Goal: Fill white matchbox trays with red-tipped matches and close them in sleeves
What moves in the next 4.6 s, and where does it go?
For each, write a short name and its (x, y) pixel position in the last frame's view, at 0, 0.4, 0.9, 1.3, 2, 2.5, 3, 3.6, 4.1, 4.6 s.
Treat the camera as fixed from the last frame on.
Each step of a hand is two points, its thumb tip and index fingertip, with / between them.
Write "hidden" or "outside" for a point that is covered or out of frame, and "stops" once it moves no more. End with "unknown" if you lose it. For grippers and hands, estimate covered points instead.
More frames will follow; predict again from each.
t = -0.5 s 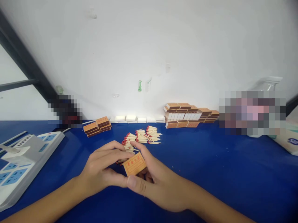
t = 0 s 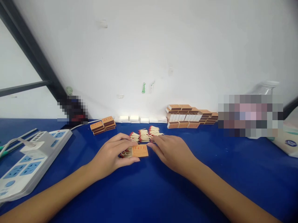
orange matchbox sleeve: (139, 151) (118, 124) (91, 122) (96, 123) stops
left hand: (137, 158)/(138, 144) (119, 130)/(116, 120) (97, 122)/(92, 120) (102, 129)/(96, 120) (106, 132)/(98, 111) (118, 134)/(115, 118) (124, 140)/(126, 131) (124, 142)/(126, 134) (124, 144)/(127, 137) (125, 146)/(127, 139)
right hand: (150, 143)/(154, 143) (160, 134)/(160, 129) (165, 130)/(167, 121) (163, 130)/(168, 137) (161, 132)/(167, 137) (161, 132)/(168, 142) (159, 133)/(165, 143) (165, 129)/(169, 140) (162, 122)/(163, 119) unknown

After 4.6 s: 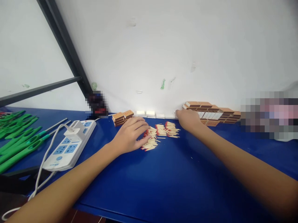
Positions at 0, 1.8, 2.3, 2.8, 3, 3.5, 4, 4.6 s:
left hand: (151, 136)/(152, 130) (162, 159)/(164, 146) (162, 158)/(163, 146) (163, 159)/(164, 147) (164, 159)/(165, 146) (164, 159)/(165, 145) (163, 159)/(165, 145) (163, 160)/(162, 147)

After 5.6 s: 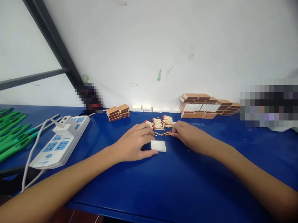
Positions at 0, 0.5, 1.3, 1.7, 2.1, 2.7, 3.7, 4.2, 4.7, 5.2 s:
small bunch of red-tipped matches: (167, 133) (168, 133) (169, 131) (166, 139) (160, 147) (160, 146) (158, 149) (158, 149) (157, 150) hidden
left hand: (158, 154)/(156, 143) (158, 154)/(156, 143) (158, 153)/(157, 141) (159, 152)/(156, 141) (160, 154)/(157, 143) (159, 156)/(155, 145) (160, 157)/(155, 145) (160, 156)/(155, 144) (162, 160)/(155, 147) (161, 163)/(155, 147)
right hand: (172, 133)/(176, 135) (172, 132)/(176, 135) (174, 131)/(178, 135) (167, 138)/(171, 143) (164, 146)/(166, 148) (164, 145)/(163, 148) (165, 146)/(167, 149) (165, 146)/(165, 149) (158, 151)/(158, 154) (159, 152)/(162, 156)

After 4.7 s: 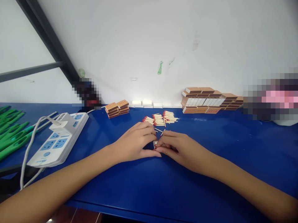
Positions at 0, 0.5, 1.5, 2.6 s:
right hand: (159, 148)/(158, 152) (160, 150)/(163, 154) (159, 152)/(163, 159) (163, 146)/(164, 151)

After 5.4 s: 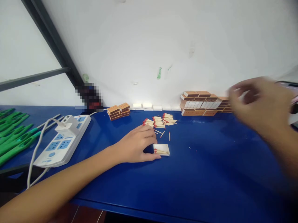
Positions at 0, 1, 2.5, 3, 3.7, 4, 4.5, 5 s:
red-tipped match: (170, 136) (159, 145) hidden hidden hidden hidden hidden hidden
red-tipped match: (162, 134) hidden (164, 131) (161, 139) hidden hidden hidden hidden
small bunch of red-tipped matches: hidden hidden hidden hidden (169, 123) (169, 124) (170, 124) (160, 145)
left hand: (162, 158)/(158, 145) (162, 155)/(156, 144) (163, 156)/(158, 143) (160, 150)/(154, 139) (162, 153)/(157, 142) stops
right hand: (218, 97)/(220, 92) (162, 145)/(165, 149) (163, 133)/(165, 135) (165, 136)/(169, 140) (169, 125)/(171, 125) (169, 125)/(172, 126) (173, 123)/(175, 126) (162, 142)/(164, 146)

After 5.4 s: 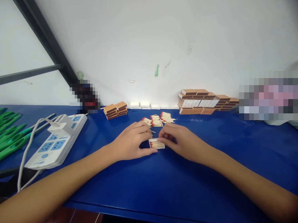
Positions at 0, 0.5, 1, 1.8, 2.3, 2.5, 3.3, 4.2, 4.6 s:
small bunch of red-tipped matches: hidden hidden (168, 124) (168, 125) (167, 126) (169, 127) (170, 128) (162, 134) (157, 144)
right hand: (160, 137)/(162, 141) (165, 124)/(165, 123) (172, 124)/(172, 121) (171, 125)/(174, 127) (170, 126)/(173, 127) (170, 126)/(175, 128) (171, 126)/(176, 129) (164, 133)/(168, 137) (160, 143)/(162, 146)

